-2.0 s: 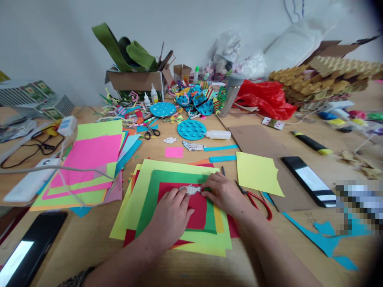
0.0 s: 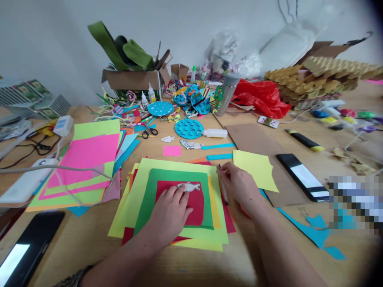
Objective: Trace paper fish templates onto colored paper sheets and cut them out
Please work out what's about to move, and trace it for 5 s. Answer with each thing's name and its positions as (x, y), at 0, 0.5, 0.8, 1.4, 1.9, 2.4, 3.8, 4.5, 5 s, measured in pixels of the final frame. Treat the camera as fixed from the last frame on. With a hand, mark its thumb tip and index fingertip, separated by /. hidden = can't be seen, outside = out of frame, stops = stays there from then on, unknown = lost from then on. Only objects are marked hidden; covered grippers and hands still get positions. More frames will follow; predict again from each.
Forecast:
pen with black tip: (223, 185) (223, 176) (221, 171) (207, 191) (208, 185) (201, 189) (211, 180) (201, 186) (201, 186)
left hand: (190, 207)/(189, 194) (190, 207)/(188, 194) (187, 204)/(188, 195) (173, 191)/(184, 184) (154, 171)/(157, 166) (157, 172)/(157, 166) (179, 200)/(182, 190) (179, 197)/(177, 179) (177, 195)/(176, 180)
right hand: (217, 172)/(219, 173) (225, 167)/(218, 164) (222, 166)/(220, 160) (200, 185)/(192, 185) (200, 183)/(195, 180) (192, 192)/(189, 186) (201, 181)/(200, 175) (195, 188)/(189, 183) (198, 188)/(192, 186)

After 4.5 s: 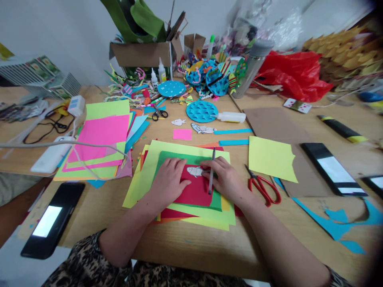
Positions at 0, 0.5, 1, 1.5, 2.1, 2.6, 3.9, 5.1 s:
white paper fish template: (195, 171) (196, 174) (196, 173) (196, 174) (197, 174) (210, 160) (199, 172) (202, 172)
pen with black tip: (212, 171) (212, 171) (212, 170) (212, 171) (213, 171) (222, 165) (211, 172) (221, 170)
left hand: (188, 180)/(188, 162) (186, 177)/(186, 163) (186, 177)/(182, 164) (179, 172)/(174, 166) (177, 169)/(178, 158) (175, 166)/(177, 153) (195, 184)/(203, 178) (195, 185)/(201, 179)
right hand: (206, 172)/(199, 167) (208, 172)/(203, 169) (209, 173)/(203, 170) (208, 173)/(203, 171) (209, 174)/(204, 170) (213, 165)/(214, 164) (208, 171)/(203, 169) (219, 169)/(213, 169)

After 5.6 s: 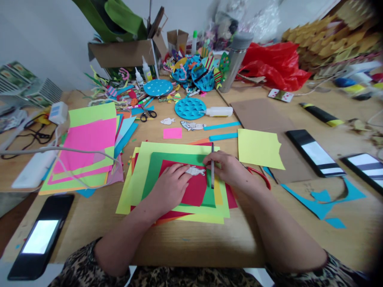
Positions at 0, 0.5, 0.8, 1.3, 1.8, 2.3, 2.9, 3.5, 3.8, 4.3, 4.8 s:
pen with black tip: (212, 166) (213, 166) (217, 161) (206, 150) (196, 150) (195, 150) (197, 149) (201, 150) (204, 152) (206, 152) (209, 153)
left hand: (188, 183)/(194, 176) (187, 183)/(193, 177) (186, 183)/(193, 177) (194, 188)/(194, 175) (197, 191)/(192, 178) (197, 191)/(192, 178) (197, 191)/(193, 180) (196, 190)/(194, 177) stops
right hand: (210, 165)/(204, 165) (210, 164)/(203, 165) (209, 156)/(203, 151) (191, 152)/(195, 157) (184, 154)/(187, 159) (183, 155)/(187, 160) (186, 153)/(189, 159) (189, 155)/(194, 163) (191, 156)/(194, 163) (196, 156)/(198, 163) (196, 158)/(197, 163)

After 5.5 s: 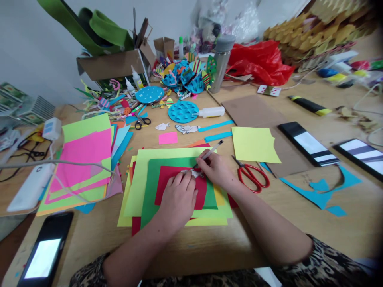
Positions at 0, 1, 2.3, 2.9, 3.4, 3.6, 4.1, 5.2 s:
pen with black tip: (208, 155) (212, 158) (211, 159) (213, 157) (214, 157) (214, 156) (220, 160) (224, 164)
right hand: (197, 159)/(199, 164) (198, 162)/(202, 165) (197, 164)/(202, 166) (201, 164)/(205, 166) (203, 164)/(206, 165) (203, 163)/(206, 165) (204, 166)/(209, 168) (210, 166)/(215, 169)

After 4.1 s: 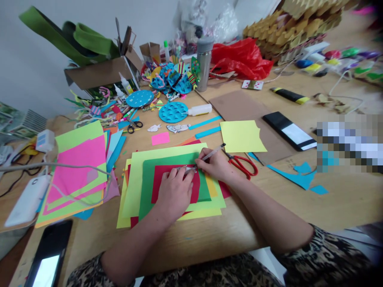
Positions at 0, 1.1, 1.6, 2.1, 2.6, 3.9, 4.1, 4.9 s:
white paper fish template: (189, 169) (189, 169) (189, 169) (188, 169) (188, 170) (182, 170) (180, 168) (179, 170)
pen with black tip: (210, 155) (214, 158) (214, 157) (213, 159) (212, 160) (183, 146) (182, 150) (182, 151)
left hand: (191, 182)/(194, 171) (191, 182)/(194, 171) (191, 182)/(193, 171) (191, 182)/(194, 171) (191, 182)/(193, 171) (194, 185)/(189, 177) (194, 186)/(189, 175) (196, 186)/(189, 179)
right hand: (195, 162)/(201, 163) (201, 161)/(205, 164) (201, 162)/(205, 165) (200, 162)/(205, 166) (199, 163)/(203, 167) (172, 150)/(178, 156) (172, 154)/(177, 159) (173, 156)/(177, 161)

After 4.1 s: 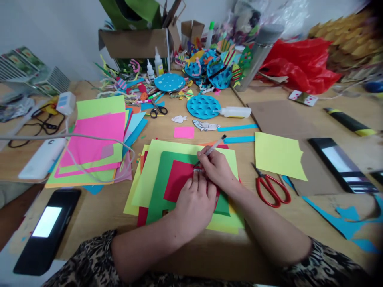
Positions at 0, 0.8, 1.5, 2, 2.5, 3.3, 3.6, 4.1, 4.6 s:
white paper fish template: (200, 170) (199, 171) (199, 173) (198, 174) (198, 174) (203, 174) (204, 174) (209, 173) (207, 176)
pen with black tip: (210, 151) (209, 152) (207, 154) (206, 156) (205, 157) (219, 152) (241, 161) (235, 171) (259, 177)
left hand: (213, 193)/(209, 180) (216, 195)/(208, 184) (213, 199)/(208, 189) (213, 200)/(208, 189) (213, 200)/(208, 192) (215, 199)/(208, 189) (215, 197)/(207, 187) (203, 185)/(205, 186) (194, 168)/(204, 173)
right hand: (198, 152)/(201, 160) (198, 155)/(200, 162) (195, 159)/(198, 167) (195, 160)/(198, 168) (194, 161)/(198, 169) (202, 155)/(205, 164) (220, 158)/(221, 164) (217, 166)/(217, 171) (233, 168)/(232, 172)

